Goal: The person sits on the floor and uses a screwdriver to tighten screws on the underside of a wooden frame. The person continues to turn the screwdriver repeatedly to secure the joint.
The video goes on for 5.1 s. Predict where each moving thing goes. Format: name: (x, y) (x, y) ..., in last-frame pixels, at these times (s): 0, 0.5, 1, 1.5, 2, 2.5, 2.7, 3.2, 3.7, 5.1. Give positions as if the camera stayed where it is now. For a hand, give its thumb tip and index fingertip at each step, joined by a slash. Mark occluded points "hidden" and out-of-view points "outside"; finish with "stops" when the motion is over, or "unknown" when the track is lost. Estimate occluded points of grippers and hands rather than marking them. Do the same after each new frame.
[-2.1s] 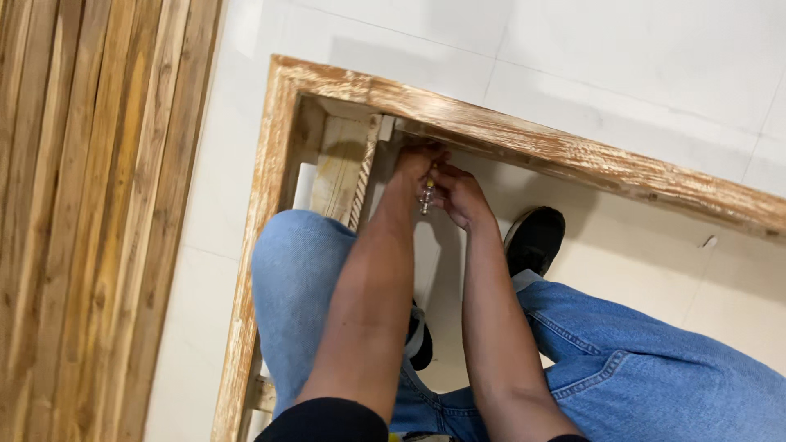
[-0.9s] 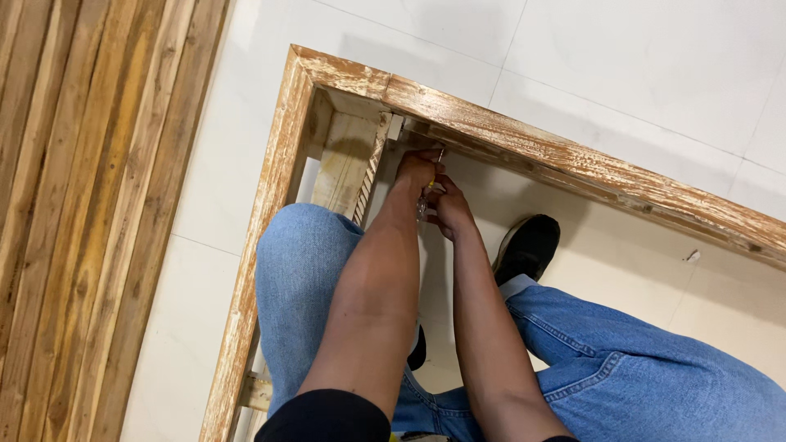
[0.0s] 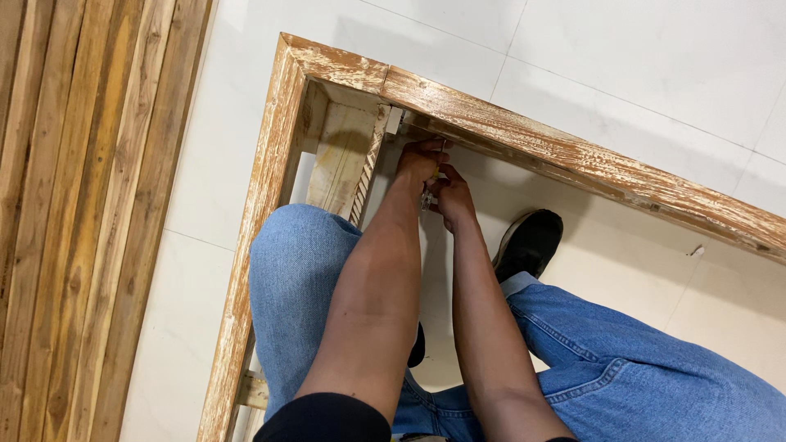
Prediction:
left hand: (443, 152)/(448, 145) (451, 143)/(448, 140) (440, 136)/(436, 138) (454, 149)/(445, 146) (443, 153)/(441, 149) (450, 148)/(439, 143) (453, 147)/(429, 145) (442, 146)/(439, 143) (447, 144)/(440, 152) (442, 146)/(440, 152)
right hand: (427, 176)/(433, 166) (434, 178)/(435, 164) (431, 179)/(435, 164) (427, 177)/(434, 166) (442, 171)/(438, 156) (436, 178)/(433, 163) (434, 176)/(433, 164) (428, 174)/(431, 162) (431, 172)/(429, 177) (424, 183)/(423, 172)

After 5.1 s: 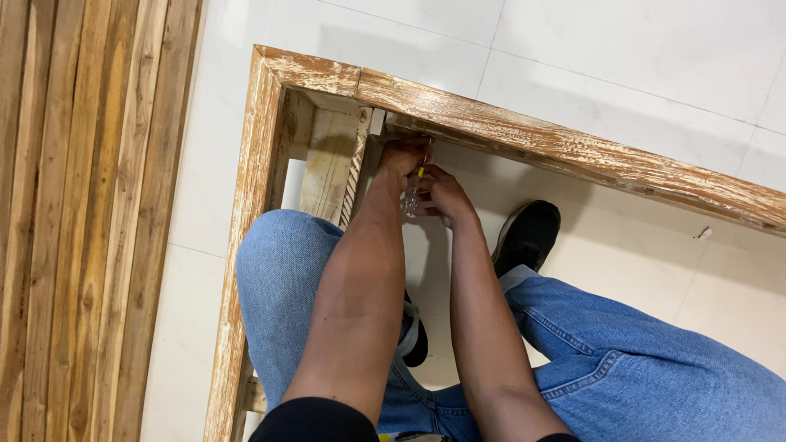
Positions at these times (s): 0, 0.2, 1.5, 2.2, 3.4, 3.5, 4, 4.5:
screwdriver with clear and yellow handle: (419, 179) (421, 178) (425, 172) (417, 181) (438, 150) (414, 131) (391, 131) (398, 135)
left hand: (432, 143)/(431, 149) (434, 143)/(432, 148) (433, 144)/(429, 149) (433, 147)/(427, 142) (429, 138)/(430, 150) (427, 136)/(430, 150) (435, 142)/(434, 150) (407, 147)/(419, 152)
right hand: (413, 181)/(414, 170) (415, 178)/(413, 170) (421, 158)/(420, 158) (411, 178)/(414, 169) (436, 149)/(428, 153) (437, 146)/(427, 151) (421, 154)/(412, 155) (417, 137)/(411, 145)

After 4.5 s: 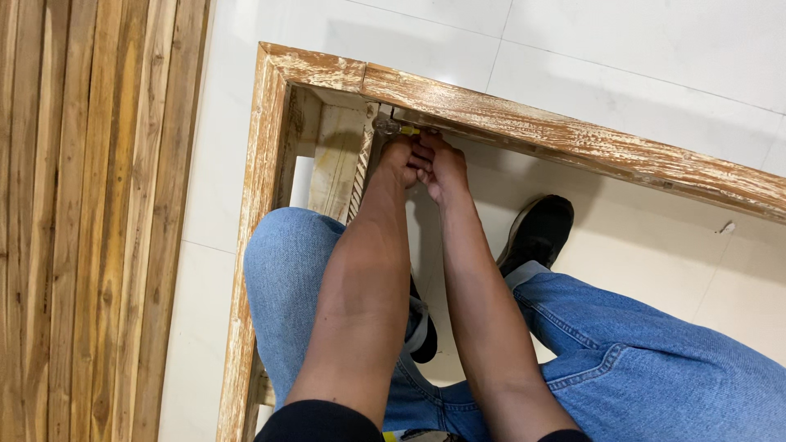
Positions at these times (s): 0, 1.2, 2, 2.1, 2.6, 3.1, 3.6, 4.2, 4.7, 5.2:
screwdriver with clear and yellow handle: (403, 129) (433, 169) (431, 167) (431, 167) (433, 164) (429, 175) (438, 153) (427, 179) stops
left hand: (413, 142)/(426, 146) (435, 141)/(438, 139) (436, 140)/(433, 139) (439, 140)/(434, 140) (445, 138)/(438, 137) (441, 133)/(440, 144) (426, 139)/(435, 146) (442, 137)/(441, 136) stops
right hand: (422, 131)/(417, 139) (430, 166)/(426, 150) (430, 165)/(425, 154) (431, 165)/(425, 154) (436, 154)/(426, 148) (431, 155)/(427, 154) (440, 140)/(436, 139) (431, 168)/(425, 157) stops

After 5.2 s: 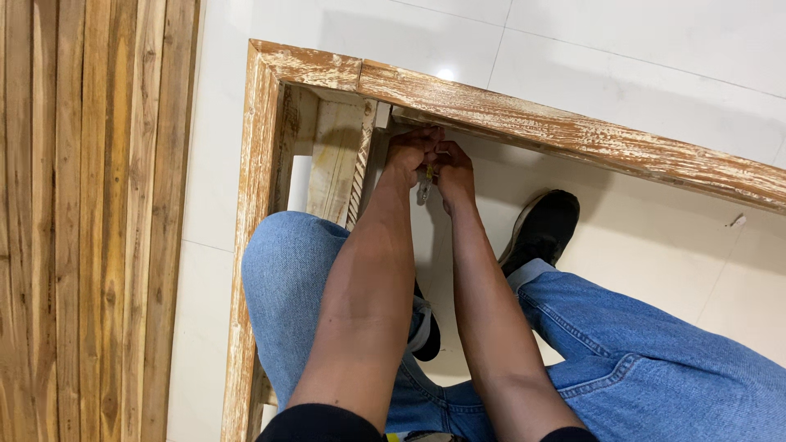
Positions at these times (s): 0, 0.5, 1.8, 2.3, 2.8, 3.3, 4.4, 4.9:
screwdriver with clear and yellow handle: (430, 171) (429, 168) (421, 169) (425, 171) (426, 165) (429, 168) (426, 160) (426, 151)
left hand: (440, 129)/(439, 128) (429, 135)/(431, 151) (426, 150)/(425, 161) (435, 149)/(431, 135) (430, 142)/(430, 139) (421, 137)/(432, 152) (431, 147)/(428, 143) (427, 166)/(422, 164)
right hand: (434, 162)/(428, 148) (441, 150)/(430, 143) (428, 148)/(421, 145) (428, 159)/(421, 149) (441, 145)/(430, 142) (428, 143)/(424, 149) (443, 140)/(427, 137) (435, 132)/(425, 133)

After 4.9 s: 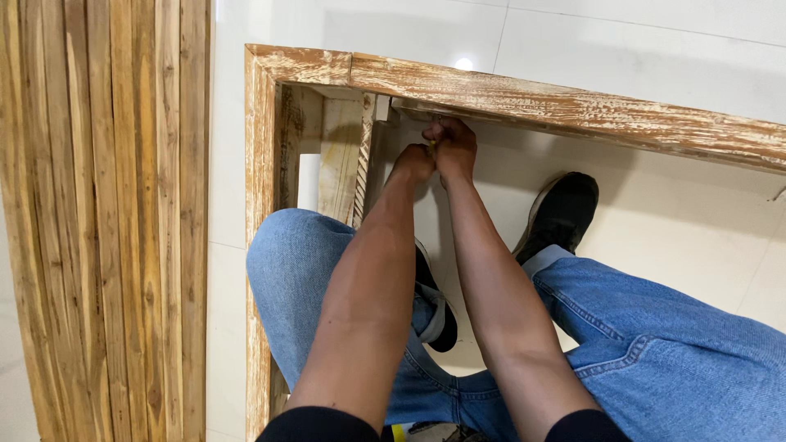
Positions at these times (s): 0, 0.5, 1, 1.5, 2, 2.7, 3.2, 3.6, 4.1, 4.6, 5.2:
screwdriver with clear and yellow handle: (432, 145) (434, 145) (432, 140) (435, 148) (438, 157) stops
left hand: (436, 160)/(431, 159) (432, 151)/(435, 150) (429, 139)/(435, 140) (446, 153)/(443, 156) (439, 126)/(445, 135) (448, 137)/(446, 131) (448, 137)/(445, 131) (447, 131)/(445, 128) (447, 126)/(443, 127) stops
right hand: (439, 125)/(430, 127) (446, 157)/(444, 149) (433, 166)/(436, 153) (429, 175)/(428, 170) (442, 154)/(428, 161) (421, 164)/(418, 158) (421, 165)/(421, 158) (422, 161)/(424, 155) (423, 161)/(420, 160) (431, 159)/(426, 155) (436, 159)/(424, 159)

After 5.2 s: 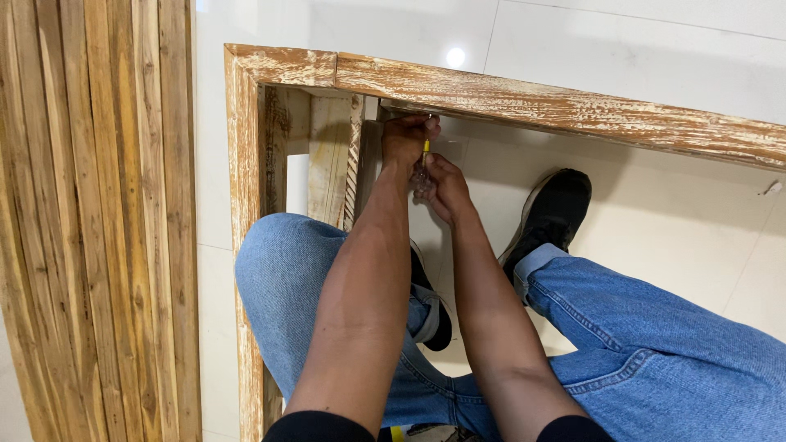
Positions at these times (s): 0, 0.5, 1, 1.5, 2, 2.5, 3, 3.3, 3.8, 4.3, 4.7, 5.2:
left hand: (438, 118)/(436, 118) (439, 110)/(440, 121) (437, 112)/(427, 126) (429, 129)/(431, 117) (431, 124)/(433, 117) (432, 120)/(428, 119) (432, 118)/(432, 122) (432, 121)/(432, 120) (422, 122)/(434, 123) (426, 127)/(432, 115) (425, 126)/(433, 120) (431, 116)/(438, 119)
right hand: (428, 154)/(416, 154) (429, 141)/(415, 150) (427, 136)/(417, 144) (413, 161)/(409, 148) (420, 157)/(413, 152) (421, 151)/(415, 146) (424, 152)/(424, 142) (411, 152)/(415, 148) (421, 118)/(417, 128) (415, 159)/(417, 147) (416, 155)/(420, 142) (409, 142)/(412, 143)

